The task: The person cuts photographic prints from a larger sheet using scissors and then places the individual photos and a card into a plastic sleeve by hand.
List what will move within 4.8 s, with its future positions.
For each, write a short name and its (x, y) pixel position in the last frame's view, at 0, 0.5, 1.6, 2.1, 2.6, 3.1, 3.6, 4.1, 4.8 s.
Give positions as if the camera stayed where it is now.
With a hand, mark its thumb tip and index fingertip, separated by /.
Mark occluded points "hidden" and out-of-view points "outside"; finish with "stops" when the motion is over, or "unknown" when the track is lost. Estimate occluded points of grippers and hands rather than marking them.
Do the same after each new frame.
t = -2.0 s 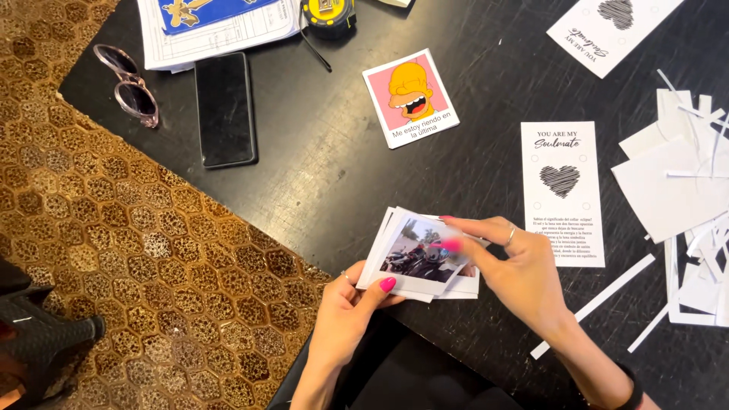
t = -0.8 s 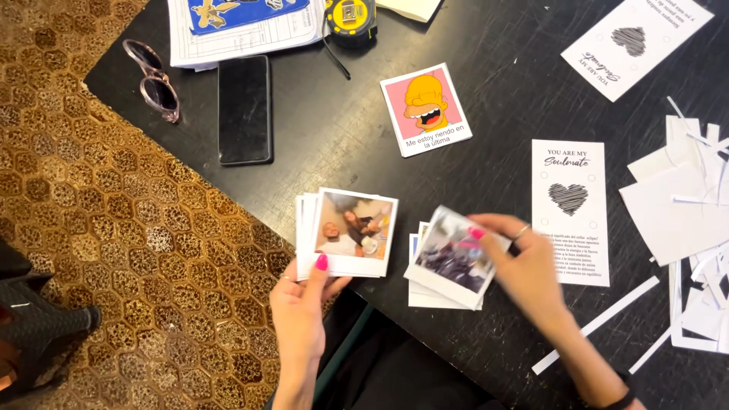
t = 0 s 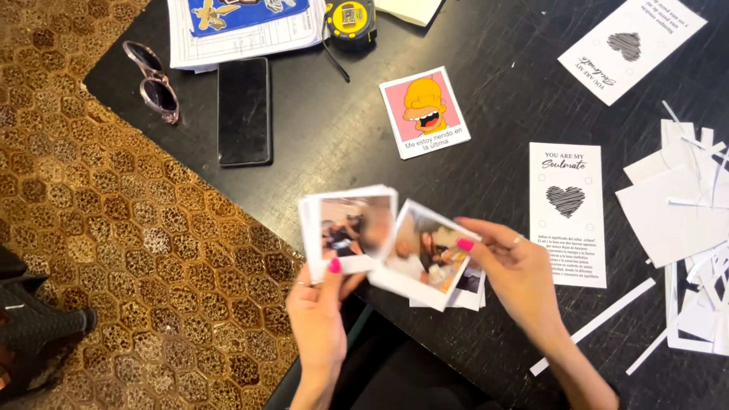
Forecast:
stack of photo prints: (347, 231) (401, 244) (410, 240) (375, 226) (439, 254) (444, 283) (504, 308) outside (461, 316)
left hand: (340, 265)/(340, 252) (382, 273)/(383, 261) (380, 272)/(387, 258) (345, 263)/(355, 251) (400, 289)/(397, 266) (422, 300)/(406, 264) (489, 304)/(505, 260) (451, 339)/(442, 311) (427, 308)/(442, 290)
right hand: (466, 246)/(460, 226) (437, 259)/(456, 206) (432, 274)/(467, 221) (460, 259)/(476, 225) (469, 258)/(473, 248) (467, 292)/(468, 272) outside outside (457, 306)/(458, 290)

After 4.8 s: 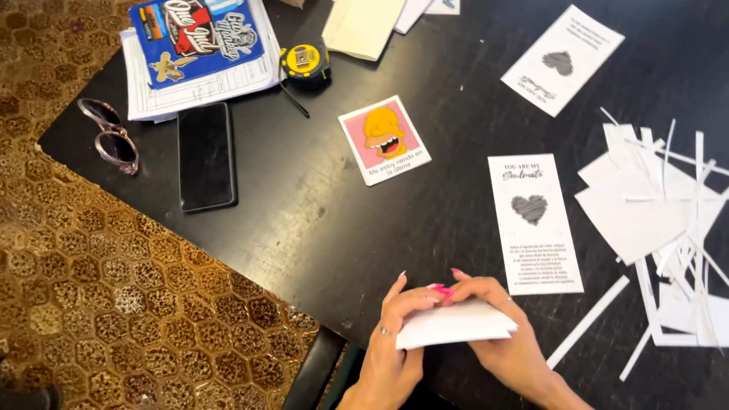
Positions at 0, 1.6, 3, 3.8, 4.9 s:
stack of photo prints: (456, 325) (399, 148) (438, 369) (396, 287) (419, 223)
Homer Simpson cartoon print: (384, 140) (382, 106) hidden hidden hidden
white Soulmate heart card: (534, 223) (534, 223) (534, 223) (534, 223) (453, 240)
left hand: (420, 321)/(432, 300) (385, 167)/(362, 121) (450, 379)/(416, 297) (418, 288)/(418, 273) (432, 227)/(423, 154)
right hand: (451, 316)/(449, 299) (405, 134)/(417, 117) (481, 394)/(463, 382) (478, 300)/(485, 250) (504, 309)/(497, 258)

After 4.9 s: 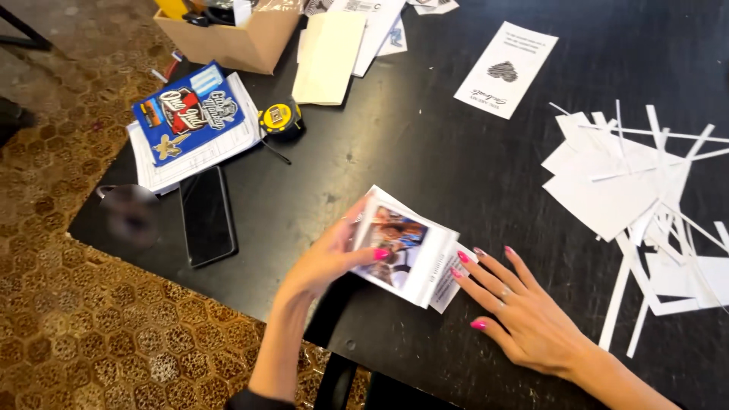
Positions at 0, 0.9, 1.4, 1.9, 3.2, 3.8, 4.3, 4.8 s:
stack of photo prints: (401, 251) (420, 255) (410, 248) (410, 248) (410, 248) (435, 288) outside (352, 373)
white Soulmate heart card: (426, 262) (388, 249) (388, 249) (388, 249) (388, 249) (439, 294) outside (353, 390)
clear plastic sleeve: hidden outside outside outside outside (351, 274) stops
left hand: (384, 255)/(372, 191) (387, 250)/(363, 198) outside/(179, 11) outside (170, 260)/(201, 256) (352, 159)/(405, 130) outside outside/(330, 350)
right hand: (472, 321)/(454, 273) (487, 288)/(485, 252) unknown

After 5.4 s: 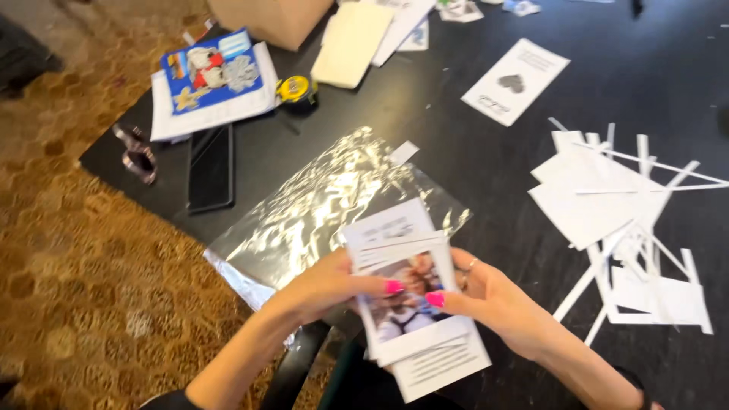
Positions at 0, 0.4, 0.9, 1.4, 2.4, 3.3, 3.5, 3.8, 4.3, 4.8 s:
stack of photo prints: (410, 298) (576, 195) (614, 178) (505, 146) (422, 226) (289, 236) (289, 236) (294, 239) (395, 249) (439, 199)
white Soulmate heart card: (416, 303) (581, 198) (619, 180) (513, 134) (434, 234) (294, 236) (294, 236) (299, 239) (391, 247) (430, 198)
clear plastic sleeve: (330, 228) (358, 257) (361, 246) (390, 236) (371, 241) (367, 246) (367, 246) (372, 239) (396, 198) (423, 169)
left hand: (396, 292)/(406, 274) (396, 165)/(409, 156) (402, 152)/(407, 158) (453, 158)/(451, 156) (464, 184)/(465, 178) (386, 126)/(399, 108) (354, 167)/(358, 145) (359, 187)/(358, 167) (345, 165)/(333, 172) (353, 161)/(360, 156)
right hand: (432, 296)/(416, 255) (591, 195)/(581, 175) (629, 182)/(617, 162) (511, 125)/(524, 118) (449, 206)/(431, 199) (548, 335)/(518, 323) (479, 337)/(463, 329) (476, 280)/(467, 281) (465, 200)/(465, 197) (500, 133)/(496, 122)

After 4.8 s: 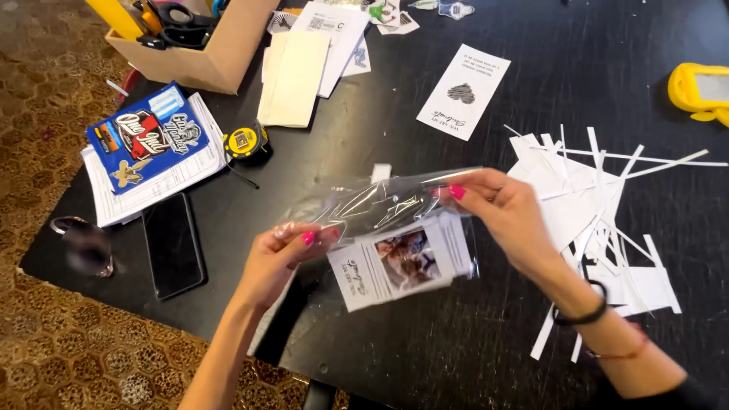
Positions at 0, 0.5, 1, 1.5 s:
stack of photo prints: (408, 262) (409, 268) (406, 284) (418, 318)
white Soulmate heart card: (399, 264) (403, 270) (400, 285) (412, 317)
clear plastic sleeve: (385, 230) (388, 225) (395, 303) (408, 367)
left hand: (312, 235)/(319, 224) (313, 182)/(316, 153) (292, 346)/(325, 355) (312, 379)/(323, 374)
right hand: (453, 190)/(447, 176) (443, 151)/(435, 131) (503, 351)/(460, 345) outside/(504, 391)

